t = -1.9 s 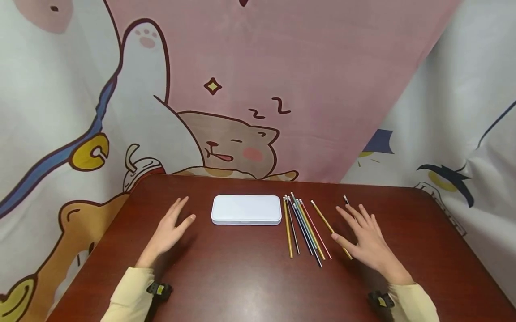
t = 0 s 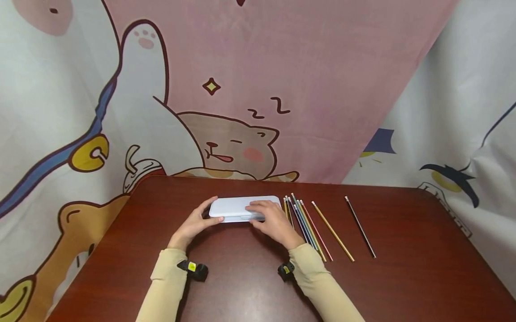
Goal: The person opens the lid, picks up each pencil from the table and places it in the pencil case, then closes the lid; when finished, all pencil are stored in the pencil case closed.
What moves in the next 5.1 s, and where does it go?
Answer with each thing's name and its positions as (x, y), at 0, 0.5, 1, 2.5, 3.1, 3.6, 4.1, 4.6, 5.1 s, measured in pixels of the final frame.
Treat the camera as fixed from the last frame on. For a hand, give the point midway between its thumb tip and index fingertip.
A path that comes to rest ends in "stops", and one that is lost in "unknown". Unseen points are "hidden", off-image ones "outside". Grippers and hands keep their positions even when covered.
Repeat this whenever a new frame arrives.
right hand: (253, 215) (256, 213) (256, 212) (277, 196) (282, 180) (285, 178) (282, 183) (281, 188) (290, 195)

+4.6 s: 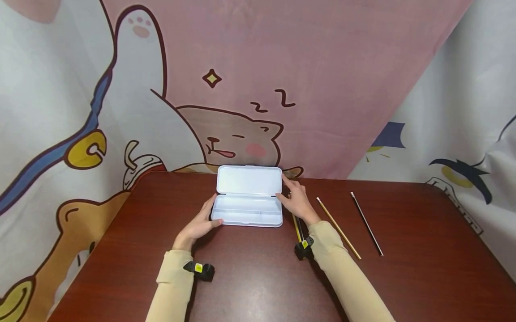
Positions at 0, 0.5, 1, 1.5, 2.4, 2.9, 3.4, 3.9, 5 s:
black pencil: (367, 224) (367, 224) (367, 224) (367, 224) (362, 218) (365, 223) (356, 220) (351, 215) (304, 206)
right hand: (285, 184) (295, 192) (316, 208) (339, 219) (362, 224) (373, 226) (372, 227) (366, 225) (332, 218)

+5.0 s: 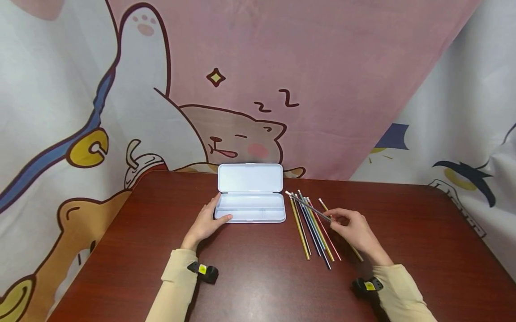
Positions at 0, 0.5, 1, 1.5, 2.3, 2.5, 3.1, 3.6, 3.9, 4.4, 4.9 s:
black pencil: (310, 207) (294, 203) (278, 200) (262, 201) (251, 203) (250, 203) hidden hidden hidden hidden hidden
right hand: (334, 220) (319, 215) (304, 207) (286, 202) (271, 202) (271, 202) (278, 201) (286, 202) (296, 201) (315, 202) (334, 208)

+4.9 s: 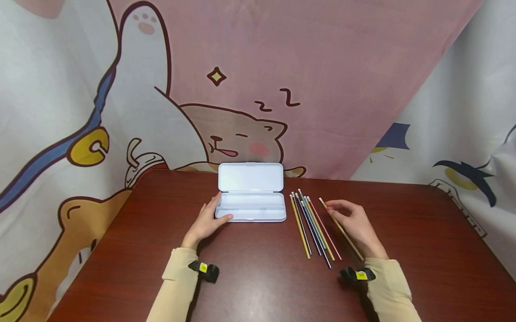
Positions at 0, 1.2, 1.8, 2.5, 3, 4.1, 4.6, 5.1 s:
yellow pencil: (341, 229) (342, 229) (338, 223) (331, 216) (317, 210) (290, 210) (279, 206) (264, 202)
right hand: (334, 208) (347, 228) (348, 226) (340, 218) (329, 216) (300, 212) (290, 209) (277, 206)

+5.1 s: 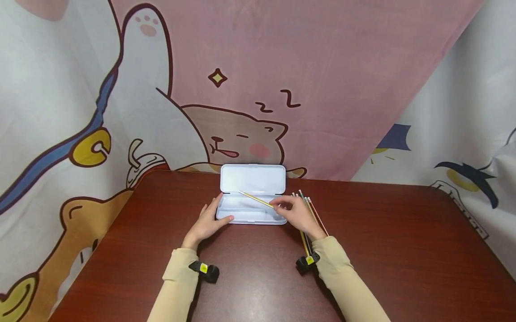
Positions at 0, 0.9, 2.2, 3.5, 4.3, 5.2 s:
yellow pencil: (264, 203) (249, 202) (252, 203) stops
right hand: (278, 207) (263, 204) (264, 207) (302, 210) (326, 223) (332, 230)

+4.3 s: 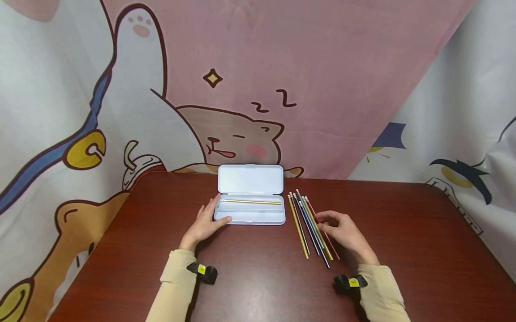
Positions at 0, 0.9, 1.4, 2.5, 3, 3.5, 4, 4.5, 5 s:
red pencil: (322, 227) (322, 227) (322, 221) (313, 207) (304, 208) (284, 205) (274, 207) (263, 203) (254, 205)
right hand: (323, 222) (330, 229) (333, 225) (327, 214) (315, 213) (298, 211) (285, 210) (276, 206) (268, 206)

